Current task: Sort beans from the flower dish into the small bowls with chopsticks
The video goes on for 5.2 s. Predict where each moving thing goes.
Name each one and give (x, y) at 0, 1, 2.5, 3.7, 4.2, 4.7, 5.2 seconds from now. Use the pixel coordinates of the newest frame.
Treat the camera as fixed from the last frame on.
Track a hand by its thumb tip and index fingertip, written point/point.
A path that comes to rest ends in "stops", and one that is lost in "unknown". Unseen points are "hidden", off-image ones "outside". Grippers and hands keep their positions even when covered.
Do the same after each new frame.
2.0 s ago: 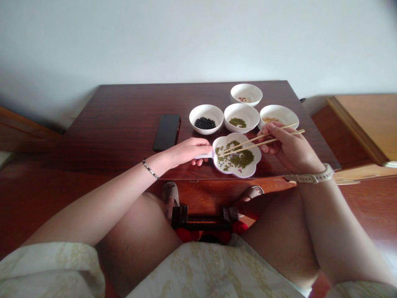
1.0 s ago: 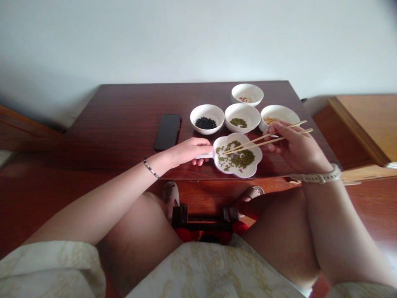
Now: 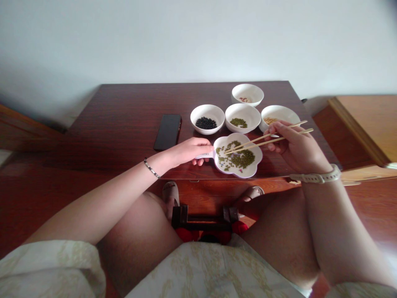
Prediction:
white flower-shaped dish: (238, 156) (242, 155) (263, 176) (245, 153) stops
pair of wooden chopsticks: (267, 138) (290, 118) (325, 142) (276, 144) (272, 140) (268, 140) (269, 140)
left hand: (215, 150)/(212, 156) (221, 153)/(214, 161) (248, 189)/(229, 198) (228, 158)/(212, 164) stops
right hand: (270, 122)/(275, 131) (304, 105)/(307, 114) (366, 111)/(335, 132) (284, 122)/(280, 139) (274, 120)/(268, 139) (272, 120)/(268, 137) (271, 120)/(270, 135)

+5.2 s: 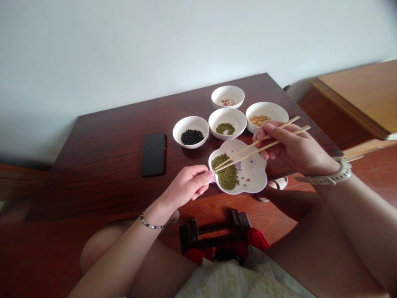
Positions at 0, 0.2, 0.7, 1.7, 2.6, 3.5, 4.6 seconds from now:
right hand: (257, 124)/(260, 140) (262, 121)/(262, 139) (258, 124)/(258, 143) (262, 124)/(264, 138) (261, 121)/(264, 132) (253, 124)/(255, 139) (253, 124)/(255, 139)

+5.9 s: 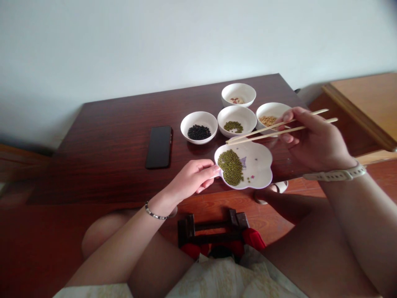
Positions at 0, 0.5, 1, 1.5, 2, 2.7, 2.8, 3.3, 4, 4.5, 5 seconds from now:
pair of wooden chopsticks: (280, 128) (281, 136) (282, 138) (280, 140) (279, 140) (278, 140) (277, 141) (276, 141) (279, 139) (290, 115) (273, 139)
right hand: (286, 109)/(288, 121) (284, 114)/(284, 128) (282, 119)/(280, 133) (279, 120)/(279, 134) (278, 121)/(277, 135) (278, 120)/(277, 135) (277, 120)/(276, 135) (275, 121)/(274, 136) (278, 119)/(280, 133) (301, 96)/(302, 110) (271, 120)/(275, 134)

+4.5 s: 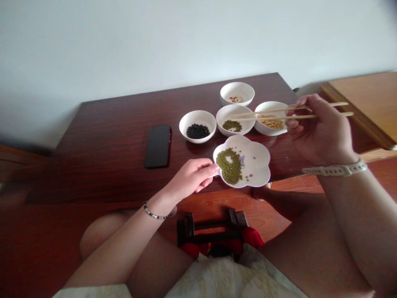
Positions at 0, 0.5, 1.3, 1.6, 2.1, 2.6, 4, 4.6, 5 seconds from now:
pair of wooden chopsticks: (289, 113) (272, 136) (272, 137) (274, 136) (275, 136) (274, 136) (274, 135) (270, 136) (269, 137)
right hand: (300, 94)/(301, 107) (270, 118)/(274, 132) (272, 117)/(272, 130) (274, 115)/(274, 130) (272, 116)/(274, 131) (272, 116)/(273, 131) (272, 115)/(274, 130) (268, 116)/(270, 132) (267, 117)/(268, 132)

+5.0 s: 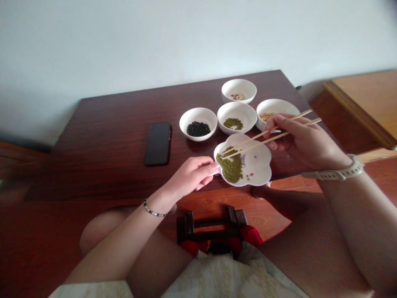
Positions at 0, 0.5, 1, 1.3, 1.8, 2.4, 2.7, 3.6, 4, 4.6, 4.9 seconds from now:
pair of wooden chopsticks: (269, 136) (273, 135) (275, 135) (273, 135) (274, 137) (266, 140) (272, 134) (287, 116) (275, 137) (283, 135) (280, 136)

